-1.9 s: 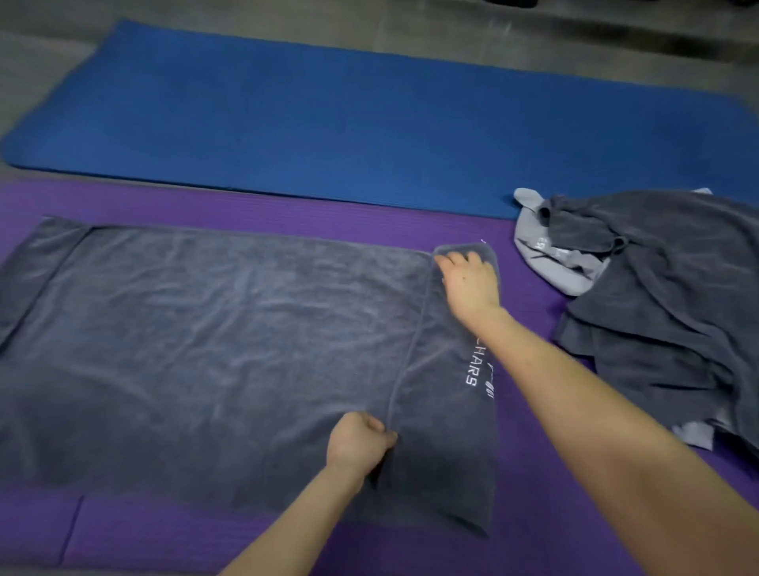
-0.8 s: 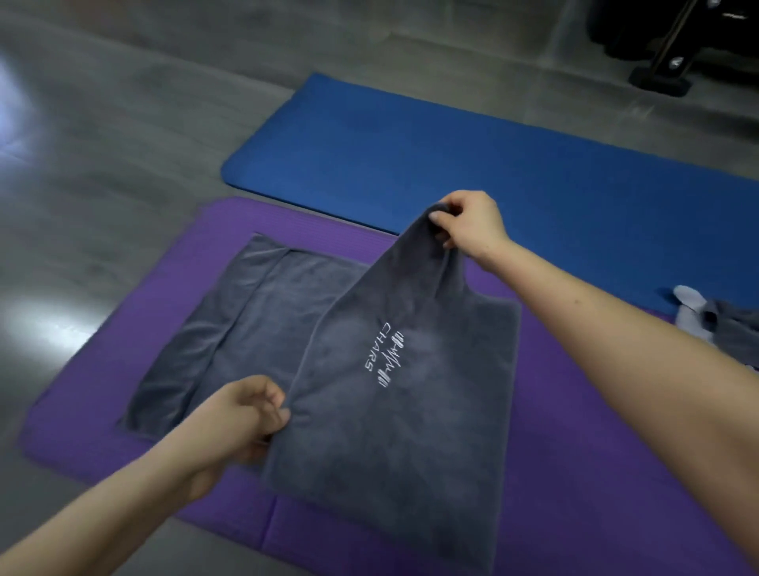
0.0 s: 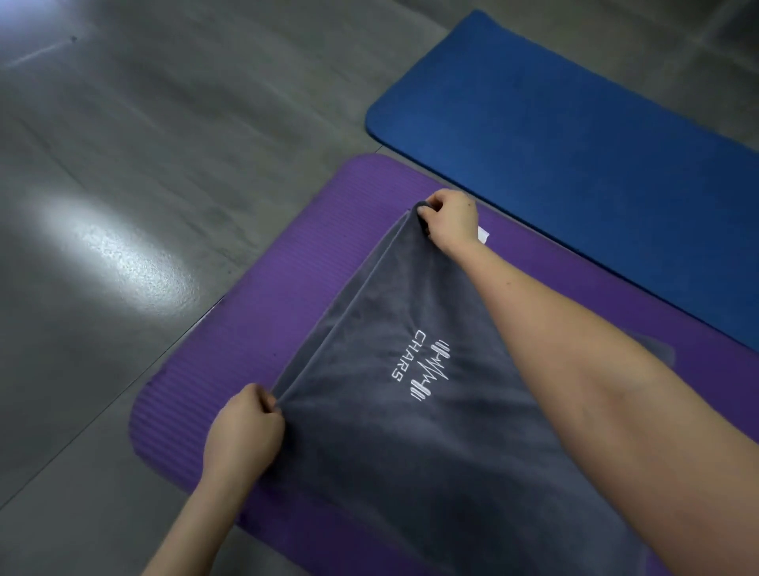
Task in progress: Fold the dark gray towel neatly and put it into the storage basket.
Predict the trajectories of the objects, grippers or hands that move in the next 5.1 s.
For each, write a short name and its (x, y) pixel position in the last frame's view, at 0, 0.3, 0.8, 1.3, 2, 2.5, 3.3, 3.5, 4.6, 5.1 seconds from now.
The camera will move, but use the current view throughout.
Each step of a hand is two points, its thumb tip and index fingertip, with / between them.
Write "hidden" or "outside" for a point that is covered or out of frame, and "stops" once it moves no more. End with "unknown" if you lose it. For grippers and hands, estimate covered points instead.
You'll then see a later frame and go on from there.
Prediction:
dark gray towel with white logo: (451, 416) (459, 416) (478, 403) (628, 383) outside (730, 542) (606, 542) (671, 565) (659, 562) (640, 557)
left hand: (265, 410)/(272, 411) (289, 404)/(277, 412) (282, 382)/(269, 391) (466, 200)/(446, 195) outside (498, 570)/(519, 567) (686, 457)/(669, 441) outside/(739, 446) (687, 422)/(687, 424) (548, 537)/(533, 491)
right hand: (423, 206)/(421, 212) (419, 236)/(429, 215) (481, 220)/(482, 223) outside unknown

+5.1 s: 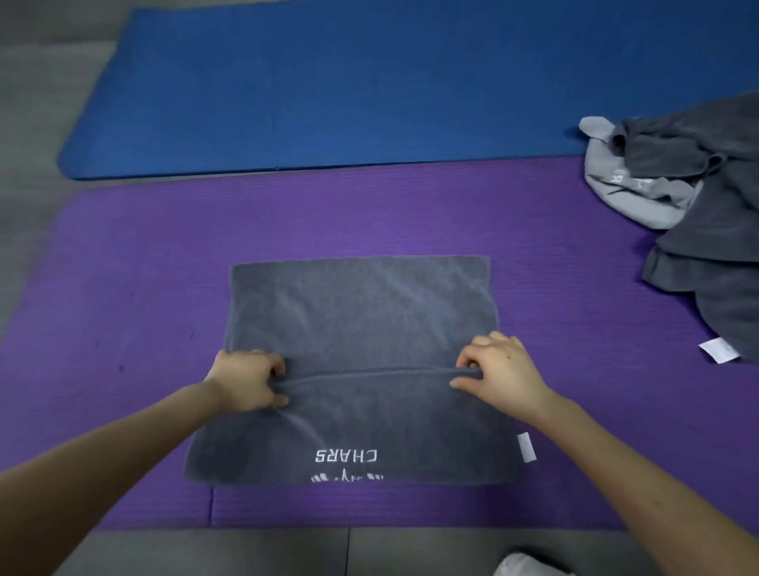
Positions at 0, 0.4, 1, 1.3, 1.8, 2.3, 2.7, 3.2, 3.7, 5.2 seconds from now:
dark gray towel with white logo: (362, 371) (351, 366) (360, 335) (354, 330) (358, 333) (370, 337) (378, 330) (390, 334) (379, 339) (366, 293)
left hand: (287, 399)/(281, 373) (213, 383)/(202, 366) (259, 261)/(258, 257) (254, 289)/(251, 279) (225, 402)/(255, 383) (239, 303)/(237, 299) (264, 286)/(243, 278) (290, 267)/(272, 238) (344, 434)/(373, 431) (365, 374)/(372, 329)
right hand: (447, 379)/(460, 368) (484, 354)/(479, 344) (468, 260)/(465, 246) (437, 305)/(443, 291) (502, 397)/(453, 361) (496, 314)/(495, 315) (487, 305)/(495, 295) (487, 366)/(517, 385) (428, 430)/(447, 420) (388, 296)/(413, 284)

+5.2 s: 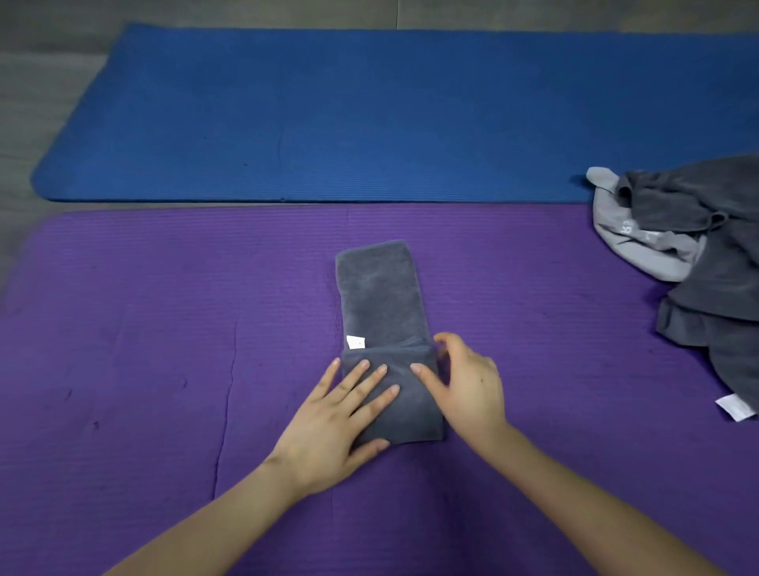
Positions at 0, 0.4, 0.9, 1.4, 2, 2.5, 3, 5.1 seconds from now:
dark gray towel with white logo: (387, 344) (383, 338) (403, 404) (397, 362) (388, 372) (427, 406) hidden outside
left hand: (387, 437)/(392, 384) (368, 462)/(386, 379) (398, 496)/(399, 405) (364, 333)/(340, 295) (360, 350)/(353, 305) (414, 370)/(390, 308) unknown
right hand: (413, 350)/(436, 335) (431, 437)/(400, 372) (436, 472)/(412, 414) (418, 310)/(429, 279) (407, 376)/(414, 324) (481, 418)/(475, 328) unknown

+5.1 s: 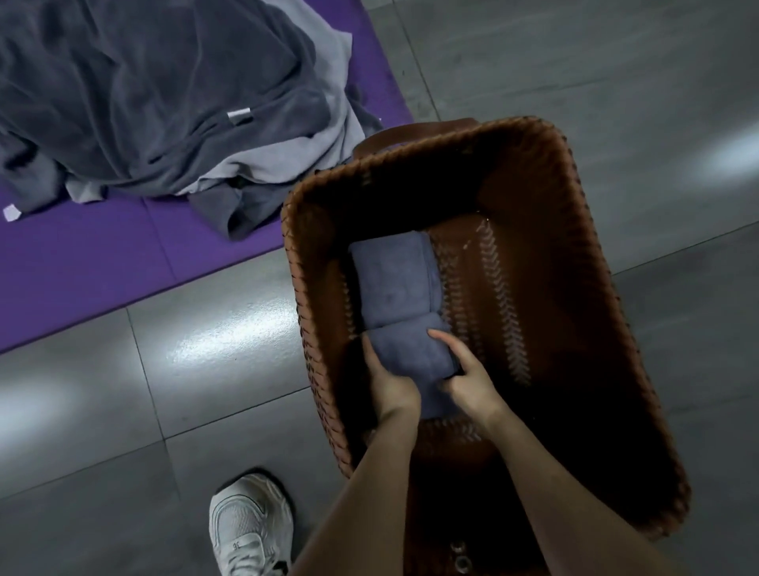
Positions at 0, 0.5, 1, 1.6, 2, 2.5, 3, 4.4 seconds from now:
dark gray towel with white logo: (415, 362) (431, 378) (421, 392) (409, 398) (409, 398) hidden hidden hidden
dark gray towel with white logo: (154, 89) (154, 89) (154, 89) (154, 89) (154, 89) (154, 89) (154, 89) outside
left hand: (396, 375)/(369, 336) (392, 330)/(396, 268) (405, 295)/(382, 276) (376, 306)/(349, 281) outside outside outside outside
right hand: (444, 387)/(424, 335) (438, 337)/(448, 286) (425, 285)/(413, 276) (427, 284)/(414, 271) outside outside outside outside

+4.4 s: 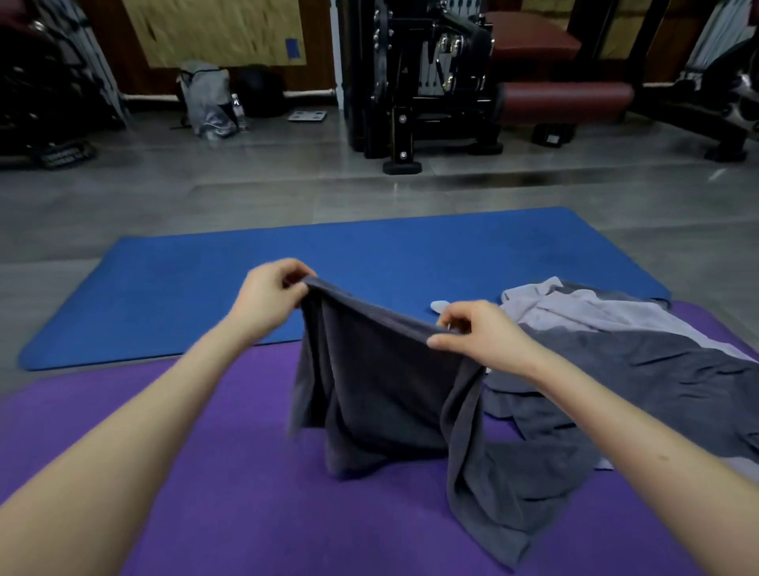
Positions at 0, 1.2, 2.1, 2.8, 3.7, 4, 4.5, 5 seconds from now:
dark gray towel with white logo: (403, 386) (278, 300) (327, 473) (321, 470) (249, 480) (252, 470) (259, 475) (250, 468)
left hand: (300, 286)/(315, 284) (101, 209)/(100, 203) outside (116, 495)/(108, 497) outside (28, 372)/(37, 362) (306, 459)/(298, 438) (340, 432)/(338, 426)
right hand: (426, 342)/(444, 339) (381, 201)/(391, 205) (439, 559)/(431, 549) outside/(366, 556) (415, 391)/(403, 384) (371, 335)/(365, 332) (421, 480)/(434, 442) (384, 557)/(393, 560)

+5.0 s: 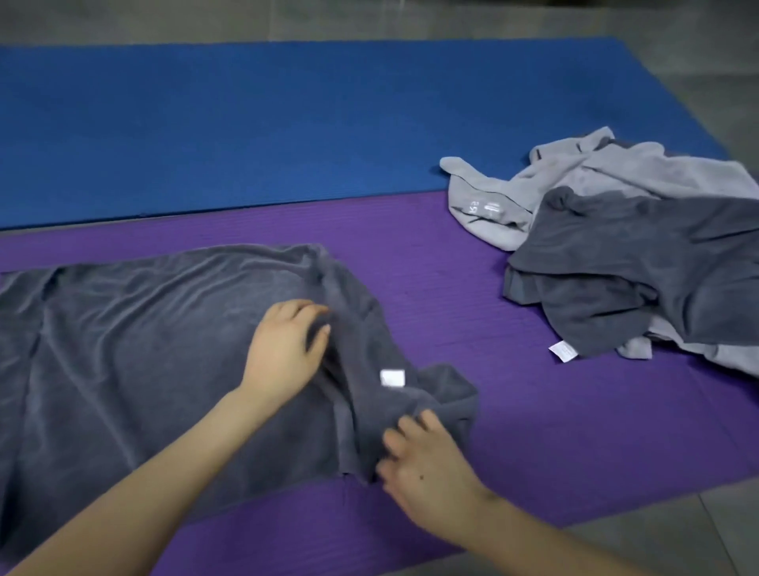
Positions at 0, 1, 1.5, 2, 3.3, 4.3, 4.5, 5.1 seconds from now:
dark gray towel with white logo: (202, 374) (285, 379) (403, 338) (340, 347) (181, 377) (186, 396) (184, 382) (193, 383)
left hand: (327, 327)/(322, 318) (329, 249)/(329, 245) (493, 137)/(487, 117) (312, 327)/(322, 292) outside (19, 300)/(28, 280) (12, 285)/(12, 283) outside
right hand: (389, 469)/(400, 472) (527, 349)/(540, 355) (631, 246)/(644, 236) (408, 399)/(401, 367) (50, 546)/(58, 549) (143, 285)/(157, 274) (137, 262)/(151, 262) (117, 383)/(136, 353)

